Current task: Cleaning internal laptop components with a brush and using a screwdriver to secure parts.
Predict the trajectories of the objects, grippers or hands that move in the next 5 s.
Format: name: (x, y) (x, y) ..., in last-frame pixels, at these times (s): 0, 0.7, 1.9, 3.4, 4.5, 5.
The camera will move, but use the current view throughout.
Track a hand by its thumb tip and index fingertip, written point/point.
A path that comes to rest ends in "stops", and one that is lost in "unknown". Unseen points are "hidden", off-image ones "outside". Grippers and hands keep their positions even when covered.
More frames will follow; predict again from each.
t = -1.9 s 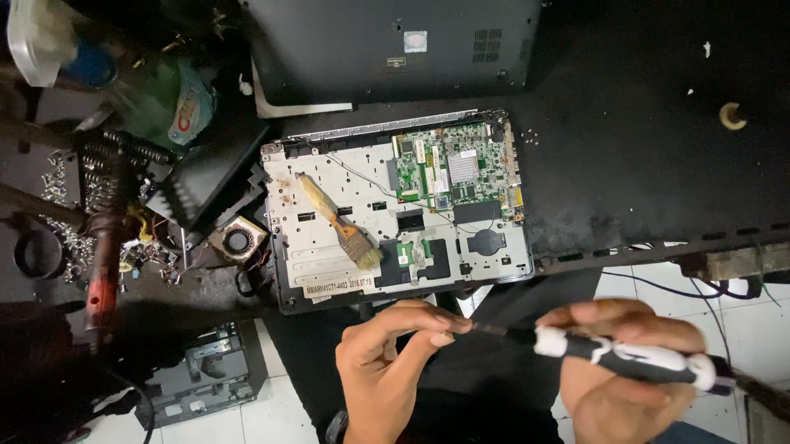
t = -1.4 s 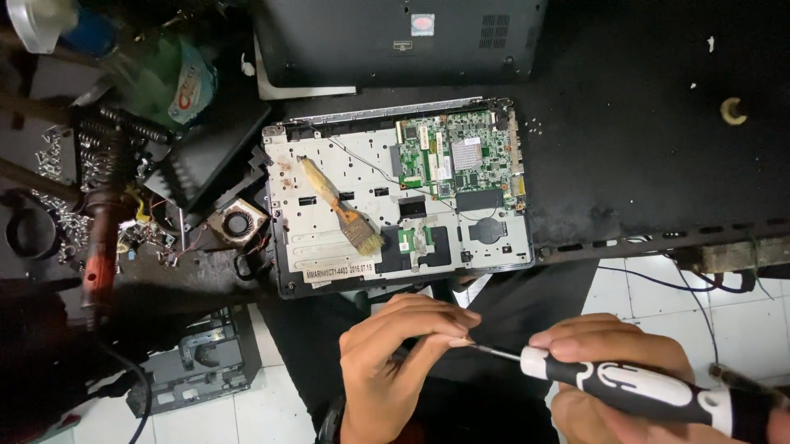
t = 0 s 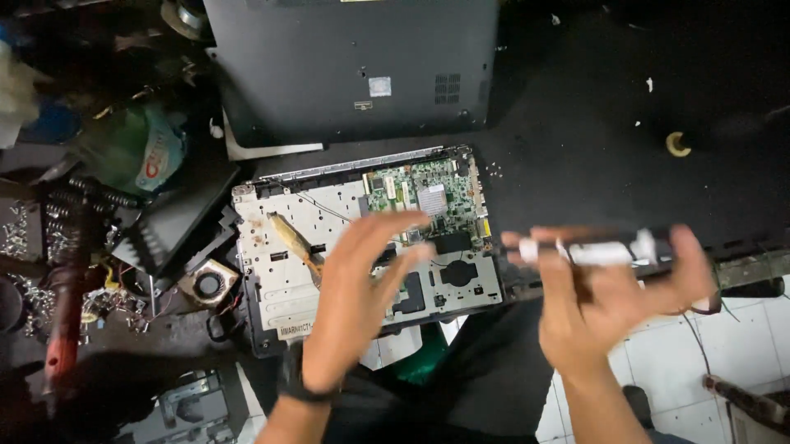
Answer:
black and white screwdriver: (583, 252) (490, 204) (461, 207) (469, 206) (472, 214) (474, 208)
left hand: (427, 256)/(426, 221) (434, 211)/(442, 190) (434, 209)/(440, 190) (435, 209)/(429, 197) (435, 212)/(434, 194) (437, 211)/(426, 180)
right hand: (547, 240)/(657, 225) (476, 215)/(515, 189) (456, 220)/(469, 190) (464, 219)/(486, 192) (454, 224)/(484, 196) (462, 228)/(498, 197)

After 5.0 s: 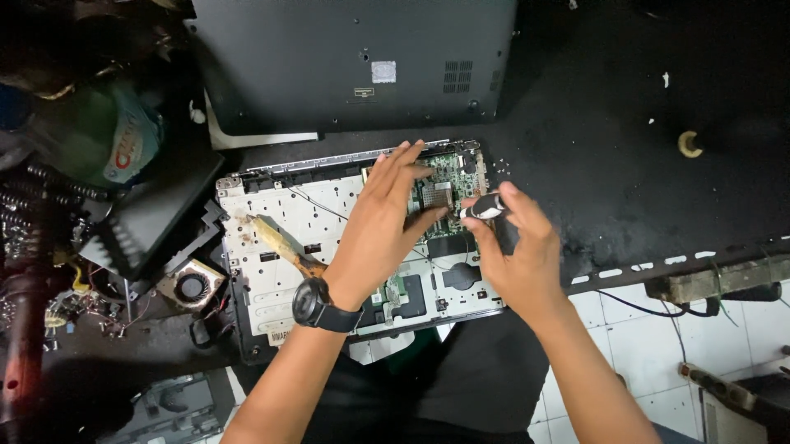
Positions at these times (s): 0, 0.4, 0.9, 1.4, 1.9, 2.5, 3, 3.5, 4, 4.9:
black and white screwdriver: (484, 207) (485, 201) (481, 211) (477, 209) (611, 157) (563, 137) (638, 153) (528, 326) (516, 348) (587, 436)
left hand: (443, 209)/(433, 175) (444, 209)/(428, 192) (444, 209)/(425, 196) (444, 208)/(426, 192) (446, 211)/(430, 183) (447, 213)/(430, 183) (436, 188)/(441, 180) (431, 393)/(423, 351) (423, 387)/(423, 372) (453, 423)/(446, 407)
right hand: (468, 228)/(512, 197) (469, 225)/(507, 180) (463, 226)/(505, 200) (461, 226)/(498, 203) (578, 165)/(680, 131) (538, 150)/(608, 111) (598, 158)/(720, 127) (510, 339)/(582, 289) (490, 367)/(561, 309) (521, 420)/(488, 405)

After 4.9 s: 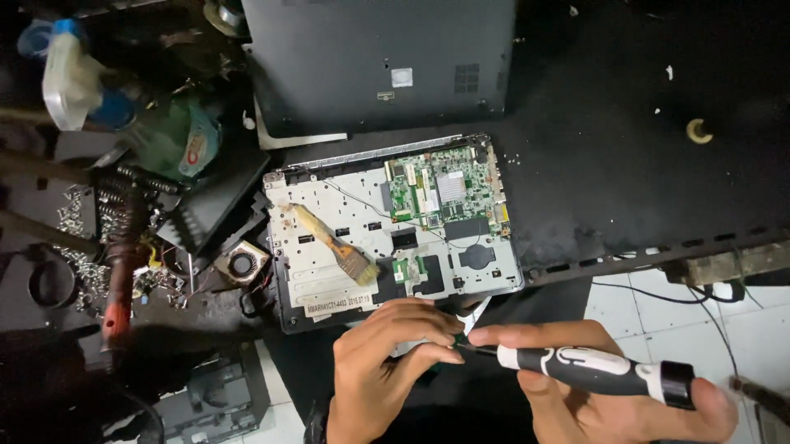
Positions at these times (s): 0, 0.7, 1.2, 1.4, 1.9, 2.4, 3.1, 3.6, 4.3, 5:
black and white screwdriver: (580, 368) (577, 385) (569, 398) (549, 396) (541, 382) (555, 357) (475, 130) (465, 137) (439, 136) (443, 137)
left hand: (458, 350)/(453, 339) (438, 340)/(452, 344) (450, 340)/(455, 345) (444, 331)/(453, 336) (439, 323)/(450, 328) (448, 321)/(462, 299) (468, 255)/(450, 193) stops
right hand: (520, 353)/(494, 350) (645, 394)/(518, 353) (512, 394)/(506, 347) (492, 396)/(499, 345) (488, 375)/(510, 342) (509, 343)/(647, 369) (458, 149)/(495, 102) (450, 156)/(482, 112) (430, 159)/(435, 110) (432, 160)/(440, 111)

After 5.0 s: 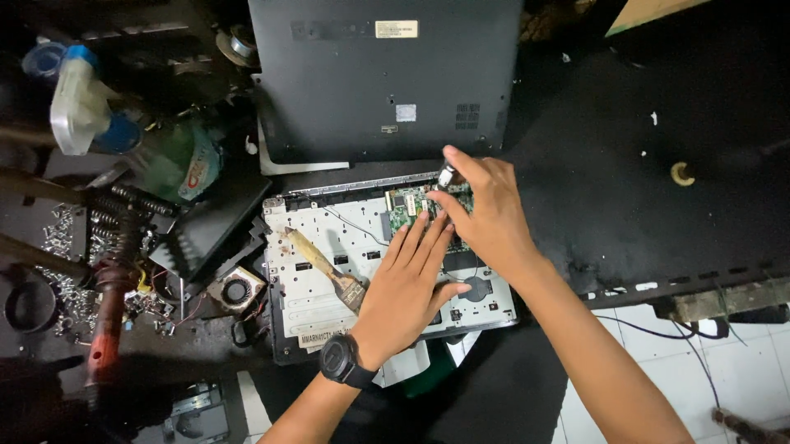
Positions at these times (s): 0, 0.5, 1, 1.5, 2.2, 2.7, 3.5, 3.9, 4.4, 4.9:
black and white screwdriver: (448, 173) (450, 181) (450, 175) (453, 176) (449, 170) (442, 177) (595, 180) (572, 180) (612, 206) (613, 392)
left hand: (470, 285)/(451, 225) (470, 286)/(450, 226) (470, 288)/(452, 226) (469, 289)/(452, 229) (470, 286)/(452, 229) (470, 287)/(452, 228) (471, 288)/(456, 230) (472, 290)/(457, 228) (459, 265)/(465, 227) (473, 389)/(480, 368)
right hand: (436, 194)/(448, 149) (435, 194)/(451, 155) (430, 193)/(452, 147) (432, 194)/(458, 146) (436, 195)/(453, 140) (430, 201)/(443, 152) (560, 183)/(646, 155) (546, 189)/(603, 162) (571, 213)/(662, 191) (554, 341)/(600, 380)

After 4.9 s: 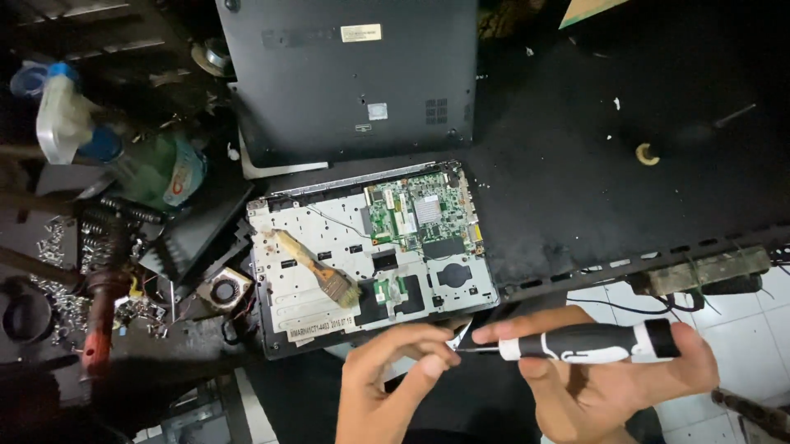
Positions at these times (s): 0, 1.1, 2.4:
black and white screwdriver: (574, 344) (569, 370) (499, 393)
left hand: (442, 349)/(452, 332) (437, 357)/(444, 370) (401, 336)/(413, 334)
right hand: (524, 307)/(557, 330) (653, 354)/(504, 377) (474, 388)/(457, 349)

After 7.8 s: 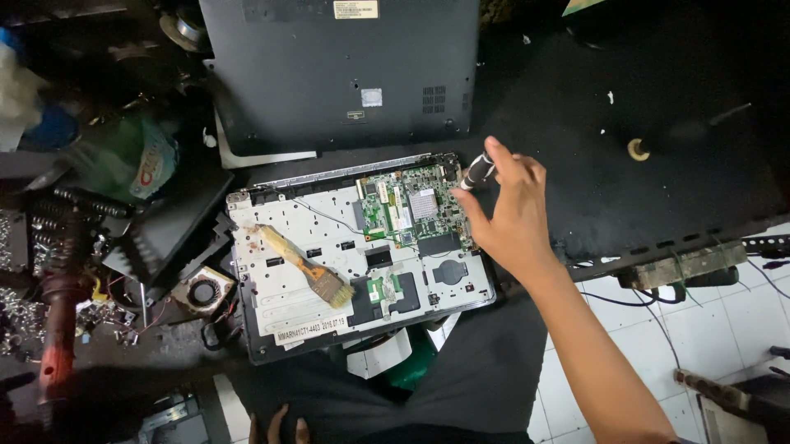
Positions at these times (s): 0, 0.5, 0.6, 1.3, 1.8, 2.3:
black and white screwdriver: (476, 171) (484, 169) (480, 169) (483, 177) (480, 178) (382, 255)
right hand: (455, 193)/(489, 147) (458, 194)/(499, 145) (470, 187)/(490, 144) (475, 194)/(496, 155) (469, 196)/(490, 159) (410, 282)/(391, 245)

